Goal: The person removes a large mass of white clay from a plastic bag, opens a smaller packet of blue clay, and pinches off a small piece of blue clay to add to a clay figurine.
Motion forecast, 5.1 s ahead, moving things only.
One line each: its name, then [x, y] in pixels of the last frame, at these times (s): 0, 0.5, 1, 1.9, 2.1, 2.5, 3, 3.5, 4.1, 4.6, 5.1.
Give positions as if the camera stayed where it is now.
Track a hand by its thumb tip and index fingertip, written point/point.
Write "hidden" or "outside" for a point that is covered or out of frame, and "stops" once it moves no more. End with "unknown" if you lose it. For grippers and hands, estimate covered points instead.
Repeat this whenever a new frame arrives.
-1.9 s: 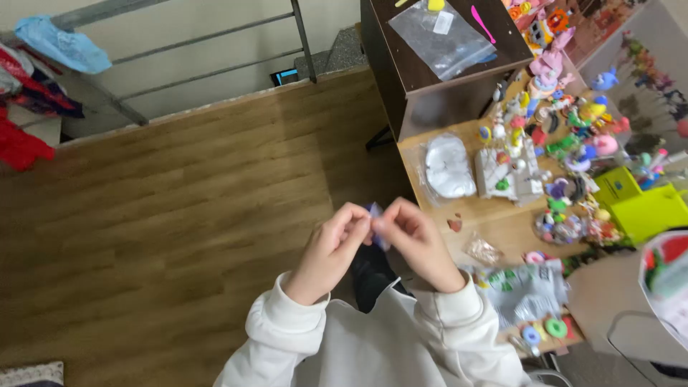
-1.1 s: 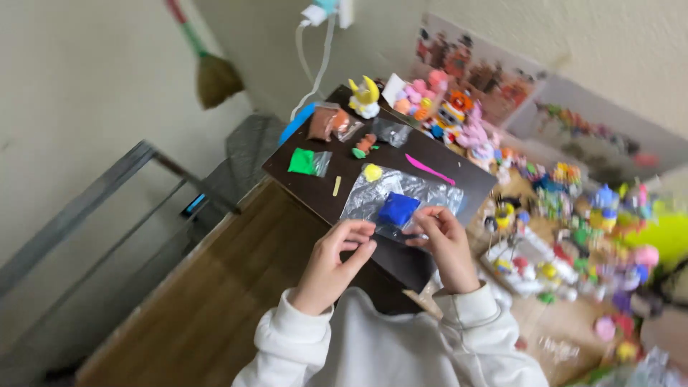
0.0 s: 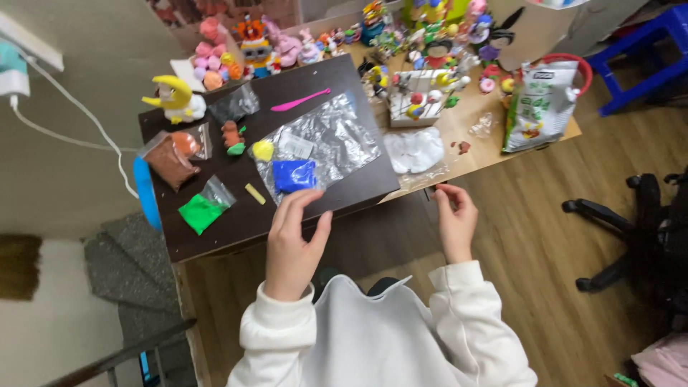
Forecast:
clear zip bag of white clay: [414, 152] [408, 149] [426, 171] [629, 270] [577, 253] [518, 266] [402, 247] [270, 203] [106, 261] [105, 272] [114, 279]
left hand: [328, 213]/[321, 193] [337, 245]/[337, 231] [457, 237]/[461, 230] [538, 248]/[511, 210] [533, 243]/[495, 199] [483, 265]/[437, 222] [355, 246]/[313, 204] [226, 202]/[189, 160] [20, 301]/[8, 282] [16, 314]/[9, 289] [22, 324]/[13, 299]
right hand: [439, 191]/[438, 186] [419, 173]/[430, 179] [447, 186]/[446, 187] outside outside [643, 292]/[590, 281] [458, 255]/[411, 214] [290, 200]/[291, 191] [352, 156]/[359, 184] [346, 158]/[347, 155] [341, 156]/[342, 138]

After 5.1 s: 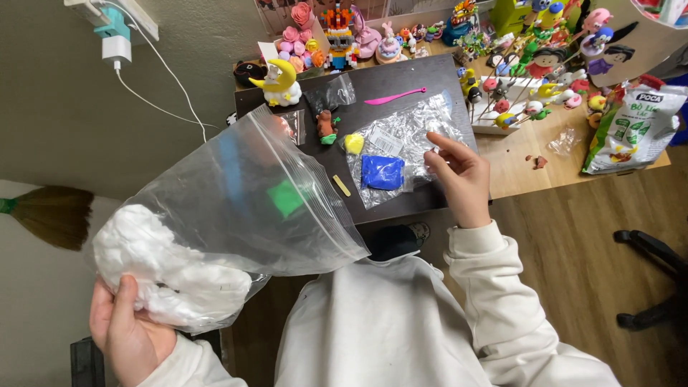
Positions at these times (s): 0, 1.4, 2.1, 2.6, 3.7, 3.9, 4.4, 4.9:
clear zip bag of white clay: [201, 245] [342, 233] [310, 243] [196, 245] [222, 240] [225, 239] [279, 236] [297, 234]
small piece of white clay: hidden hidden hidden hidden [455, 180] [465, 187] [416, 144] hidden
left hand: [127, 276]/[117, 251] [292, 224]/[273, 184] [276, 242]/[245, 207] [132, 266]/[121, 247] [158, 260]/[147, 232] [162, 260]/[152, 232] [216, 248]/[208, 222] [245, 234]/[198, 207]
right hand: [427, 155]/[430, 136] [363, 234]/[358, 220] [323, 243]/[328, 234] [420, 178]/[418, 165] [461, 182]/[451, 168] [474, 184]/[458, 184] [416, 142]/[421, 141] [439, 173]/[449, 157]

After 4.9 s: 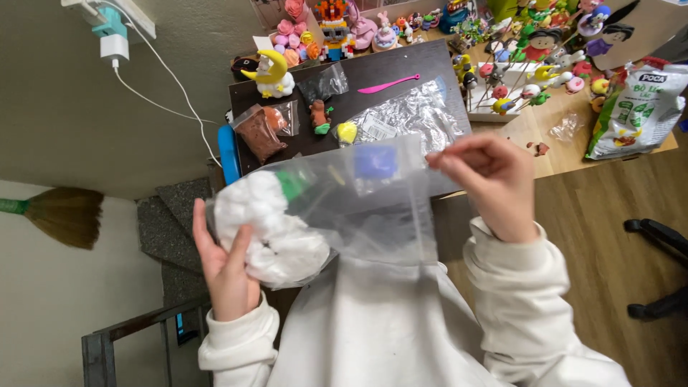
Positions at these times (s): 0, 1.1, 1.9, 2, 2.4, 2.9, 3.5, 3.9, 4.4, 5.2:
clear zip bag of white clay: [296, 226] [339, 208] [341, 214] [342, 215] [345, 214] [314, 210] [331, 218] [347, 198] [521, 271] [482, 164]
left hand: [244, 227]/[199, 201] [338, 243]/[337, 237] [313, 235]/[318, 234] [317, 234]/[320, 234] [324, 235]/[326, 230] [261, 217]/[251, 202] [282, 222]/[279, 206] [282, 214]/[277, 185] [555, 269]/[538, 221] [505, 181]/[517, 149]
right hand: [435, 161]/[445, 145] [346, 241]/[347, 248] [381, 209]/[372, 230] [348, 230]/[343, 231] [335, 238]/[330, 231] [496, 187]/[508, 185] [412, 166]/[384, 164] [590, 96]/[569, 67] [552, 248]/[553, 257] [518, 194]/[519, 196]

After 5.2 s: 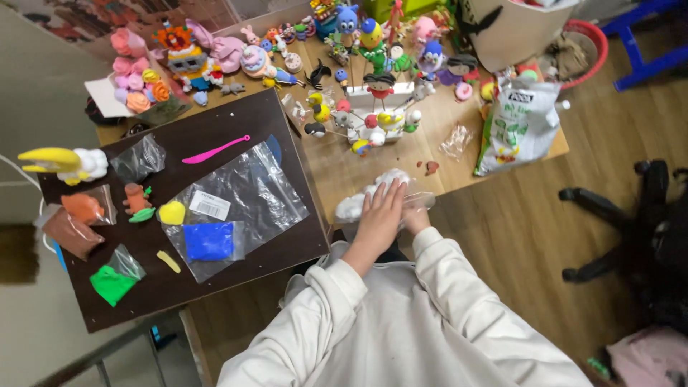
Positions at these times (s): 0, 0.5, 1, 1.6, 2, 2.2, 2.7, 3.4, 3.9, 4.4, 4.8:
small packet of blue clay: [211, 241] [211, 241] [206, 248] [197, 288] [173, 290] [167, 295] [161, 293] [166, 297] [173, 298] [134, 314] [141, 322]
clear zip bag of white clay: [374, 198] [360, 192] [368, 194] stops
left hand: [393, 219]/[402, 185] [391, 206]/[392, 192] [242, 283]/[226, 244] [215, 316]/[194, 264] [182, 318]/[146, 278] [171, 324]/[138, 286] [163, 315]/[104, 283] [150, 325]/[119, 274] [168, 316]/[148, 278] [133, 320]/[137, 298] [150, 323]/[140, 298]
right hand: [421, 217]/[424, 217] [407, 236]/[411, 231] [265, 230]/[261, 216] [239, 214]/[230, 205] [195, 287]/[190, 277] [193, 292]/[187, 289] [189, 274]/[186, 264] [189, 283]/[188, 267] [183, 299]/[200, 284] [142, 332]/[126, 329] [146, 338]/[151, 340]

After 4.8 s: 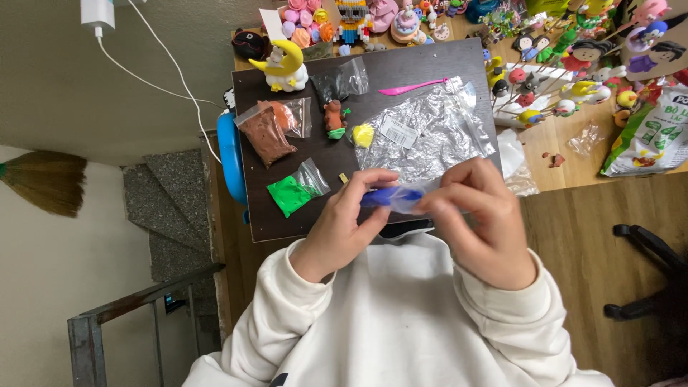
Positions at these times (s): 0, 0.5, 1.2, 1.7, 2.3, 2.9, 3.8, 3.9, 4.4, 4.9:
small packet of blue clay: [390, 199] [403, 236] [387, 225] [382, 217] [409, 191] [410, 196] [397, 198] stops
small piece of white clay: hidden hidden hidden hidden hidden [432, 131] [422, 176] [415, 176] [423, 177] [420, 189]
tiny pinch of blue clay: hidden hidden hidden hidden [448, 152] [441, 160] [424, 178] [418, 178] [424, 176] [420, 187]
left hand: [385, 205]/[394, 175] [400, 239]/[407, 203] [396, 221]/[389, 179] [385, 214]/[378, 180] [406, 194]/[415, 171] [406, 193]/[414, 175] [419, 179]/[415, 174] [414, 179]/[410, 174] [414, 192]/[417, 184] [415, 196]/[420, 182]
right hand: [431, 201]/[420, 209] [442, 224]/[429, 220] [418, 215]/[422, 216] [433, 202]/[434, 199] [450, 157]/[450, 150] [426, 130]/[432, 130] [443, 181]/[426, 170] [442, 184]/[421, 170] [422, 177]/[418, 169] [423, 186]/[414, 189]

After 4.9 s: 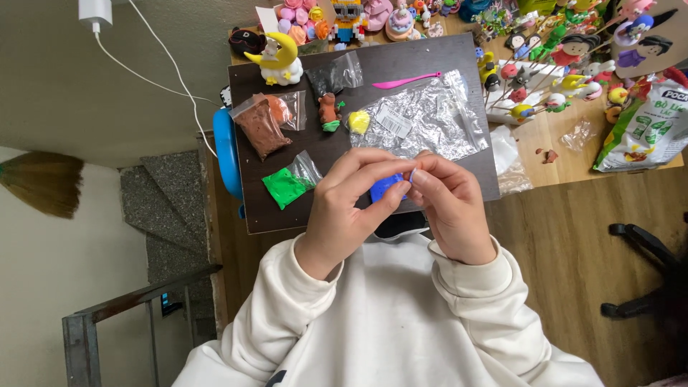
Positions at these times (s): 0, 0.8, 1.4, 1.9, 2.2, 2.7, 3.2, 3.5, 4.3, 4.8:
small piece of white clay: [412, 175] [403, 180] [399, 166] [397, 169] [395, 170] [392, 173] [404, 171] [400, 169] [413, 162] [418, 159]
tiny pinch of blue clay: [412, 173] [405, 170] [400, 167] [397, 170] [396, 172] [393, 174] [405, 171] [400, 169] hidden hidden
left hand: [406, 180]/[410, 166] [398, 180]/[400, 174] [385, 163]/[389, 163] [389, 168]/[397, 157] [388, 167]/[390, 163] [385, 167]/[393, 181] [397, 176]/[402, 170] [393, 166]/[400, 173] [417, 208]/[419, 143] [406, 197]/[402, 142]
right hand: [415, 174]/[406, 177] [410, 182]/[402, 181] [403, 170]/[400, 163] [405, 167]/[395, 167] [399, 175]/[388, 174] [391, 178]/[394, 162] [412, 166]/[406, 169] [402, 172]/[406, 162] [456, 144]/[451, 143] [420, 158]/[429, 150]

